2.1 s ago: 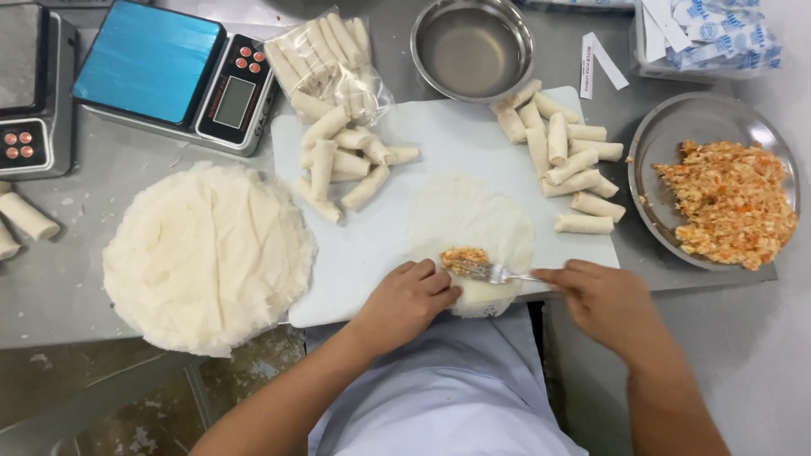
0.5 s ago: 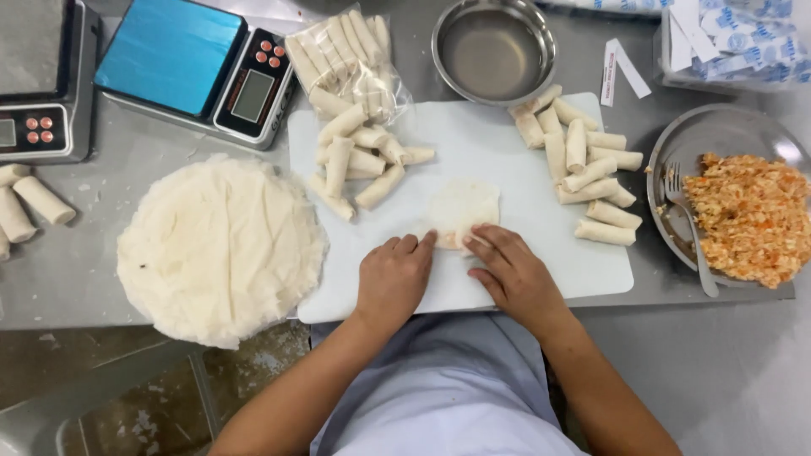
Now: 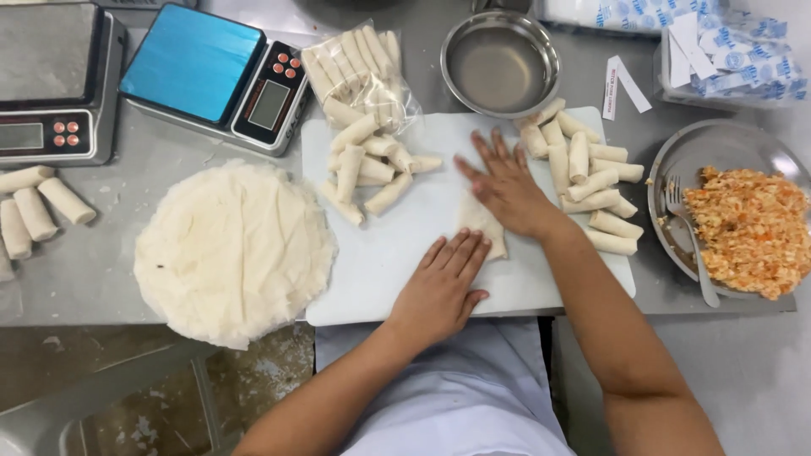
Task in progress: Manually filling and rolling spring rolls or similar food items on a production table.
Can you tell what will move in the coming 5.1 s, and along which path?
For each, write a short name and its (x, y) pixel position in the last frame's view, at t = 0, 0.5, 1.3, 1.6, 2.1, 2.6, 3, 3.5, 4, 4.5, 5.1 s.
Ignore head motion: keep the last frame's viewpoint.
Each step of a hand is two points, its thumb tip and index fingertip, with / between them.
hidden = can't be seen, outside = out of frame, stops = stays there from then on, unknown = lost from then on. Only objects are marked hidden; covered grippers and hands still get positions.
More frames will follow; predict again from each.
metal fork: (691, 237) (691, 237) (691, 237) (691, 237) (691, 237) (691, 237) (691, 237) (691, 237) (691, 237) (691, 227) (720, 237)
spring roll wrapper: (482, 228) (484, 226) (486, 213) (485, 204) (495, 219) (416, 168) (365, 137) stops
spring roll wrapper: hidden hidden hidden hidden hidden (239, 241) (253, 235) (442, 225) (503, 225) (481, 244) (481, 244)
left hand: (488, 294)/(488, 241) (489, 295)/(488, 241) (467, 212)/(471, 204) (464, 216)/(474, 190) (481, 228)/(490, 189) (245, 234)/(198, 210) (205, 232)/(209, 224) (421, 242)/(431, 204) (462, 243)/(457, 230) (470, 303)/(478, 282) (467, 294)/(478, 269)
right hand: (471, 185)/(455, 162) (484, 213)/(490, 165) (498, 215)/(498, 206) (488, 217)/(495, 189) (486, 243)/(500, 199) (400, 186)/(408, 165) (327, 224)/(327, 138) (472, 206)/(460, 208) (553, 205)/(565, 173) (697, 248)/(729, 262) (734, 291)/(724, 252)

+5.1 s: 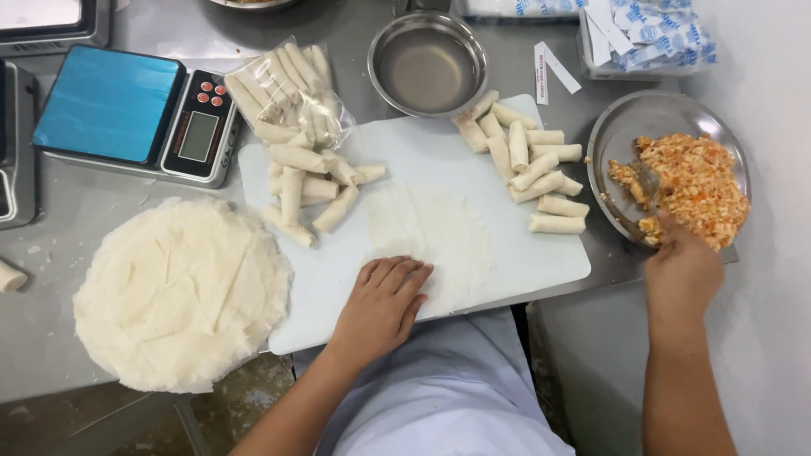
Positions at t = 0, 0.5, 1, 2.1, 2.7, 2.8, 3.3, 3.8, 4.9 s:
metal fork: (654, 200) (512, 232) (645, 232) (637, 192) stops
spring roll wrapper: (431, 243) (431, 243) (431, 243) (429, 216) (430, 221) (429, 219) (426, 221) (425, 220) (421, 227)
left hand: (422, 295)/(429, 269) (417, 306)/(424, 296) (419, 308)/(423, 295) (412, 250)/(442, 215) (424, 272)/(445, 251) (418, 273)/(445, 245) (424, 271)/(444, 248) (424, 272)/(443, 245) (422, 277)/(427, 251)
right hand: (676, 249)/(662, 214) (547, 264)/(536, 243) (681, 275)/(661, 258) (574, 205)/(576, 202) (497, 222)/(508, 212) (569, 157)/(571, 147) (595, 123)/(595, 122) (634, 191)/(676, 171) (448, 249)/(436, 233)

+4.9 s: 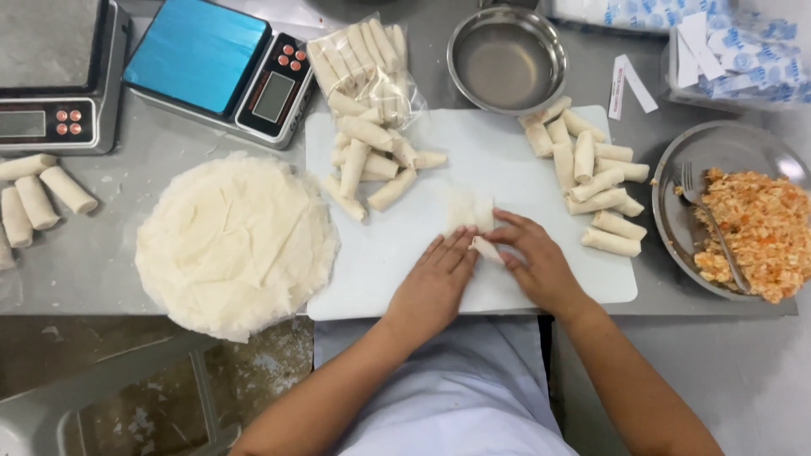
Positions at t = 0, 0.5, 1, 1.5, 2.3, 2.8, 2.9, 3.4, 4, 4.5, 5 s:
spring roll wrapper: (474, 225) (471, 222) (465, 224) (474, 219) (480, 217) (452, 253) (437, 257) (420, 230) (400, 197) stops
spring roll wrapper: hidden hidden hidden hidden hidden hidden hidden (232, 179) (206, 192) (337, 245) (481, 270)
left hand: (468, 275)/(477, 250) (479, 284)/(483, 243) (480, 283)/(484, 242) (457, 231)/(470, 229) (451, 223)/(465, 211) (441, 246)/(437, 211) (357, 242)/(351, 228) (168, 204)/(171, 201) (111, 203)/(127, 181) (268, 208)/(303, 190) (418, 257)/(416, 255)
right hand: (499, 252)/(489, 234) (516, 147)/(504, 120) (459, 235)/(438, 186) (481, 234)/(486, 221) (481, 226)/(484, 209) (445, 268)/(446, 242) (427, 272)/(425, 249) (302, 216)/(304, 152) (244, 197)/(262, 189) (310, 186)/(316, 178) (505, 214)/(506, 229)

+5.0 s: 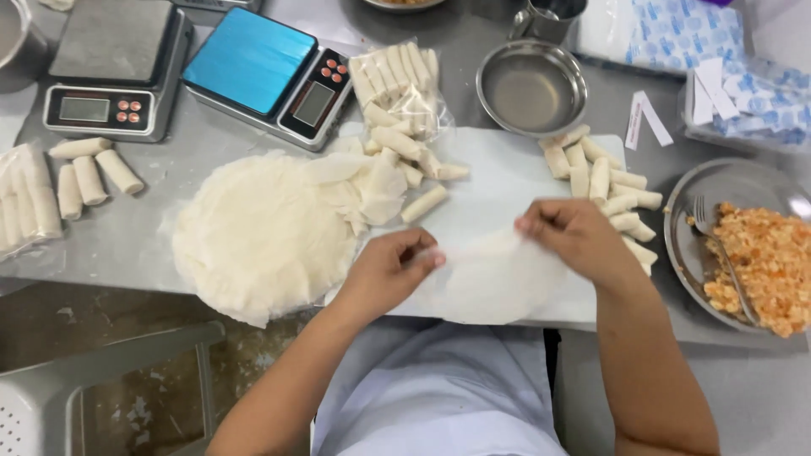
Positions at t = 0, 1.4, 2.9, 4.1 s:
metal fork: (722, 256) (715, 246) (556, 259) (719, 276)
spring roll wrapper: (497, 276) (496, 259) (496, 259) (489, 230)
left hand: (439, 258)/(436, 256) (491, 290)/(496, 274) (465, 306)/(477, 294) (484, 265)/(496, 256)
right hand: (524, 223)/(523, 238) (731, 293)/(738, 307) (600, 278)/(590, 264) (500, 268)/(506, 232)

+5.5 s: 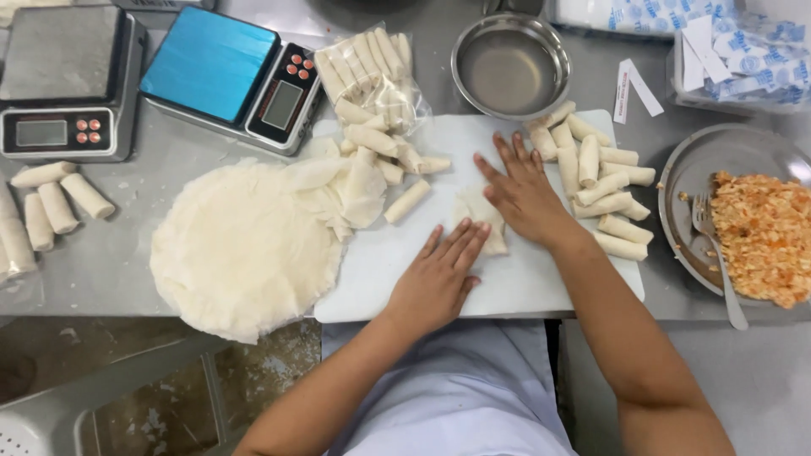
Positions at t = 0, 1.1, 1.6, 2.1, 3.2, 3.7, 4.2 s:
metal fork: (717, 257) (717, 257) (717, 257) (717, 257) (717, 257) (727, 250) (744, 244)
spring roll wrapper: (482, 222) (482, 217) (482, 207) (483, 207) (679, 110) stops
spring roll wrapper: (338, 186) (338, 186) (338, 186) (338, 186) (492, 259) (493, 250) (493, 250)
left hand: (478, 281)/(488, 230) (458, 224)/(473, 210) (461, 211)/(474, 204) (478, 221)/(470, 177) (447, 245)/(441, 220) (502, 309)/(499, 227) (502, 316)/(505, 248)
right hand: (485, 189)/(475, 158) (497, 221)/(497, 216) (497, 209)/(492, 201) (485, 225)/(488, 178) (535, 235)/(525, 239) (745, 282)/(756, 281) (763, 314)/(751, 267)

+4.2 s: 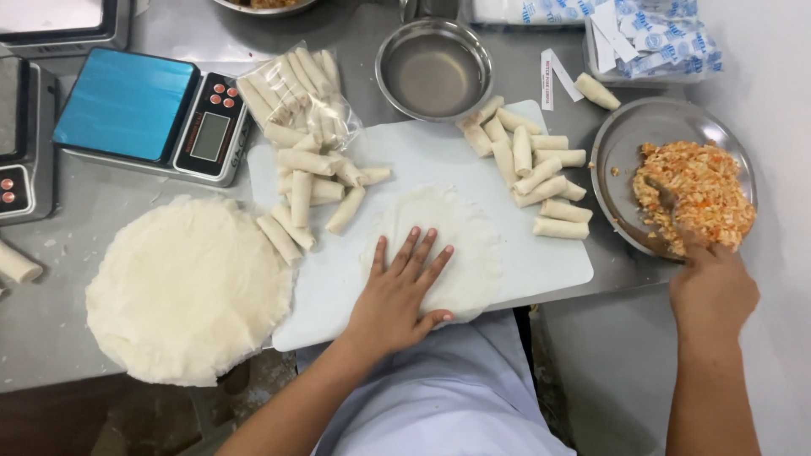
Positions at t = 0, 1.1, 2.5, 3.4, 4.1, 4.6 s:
metal fork: (672, 209) (672, 200) (650, 216) stops
spring roll wrapper: (437, 251) (437, 251) (426, 236) (411, 231) (414, 239) (416, 241)
left hand: (456, 315)/(450, 248) (413, 311)/(423, 306) (436, 279)/(453, 257) (390, 270)/(401, 258) (433, 299)/(428, 252) (440, 303)/(434, 256)
right hand: (700, 271)/(684, 229) (693, 248)/(685, 212) (507, 245)/(514, 240) (441, 256)/(436, 255) (432, 120)/(438, 95) (420, 251)/(394, 207)

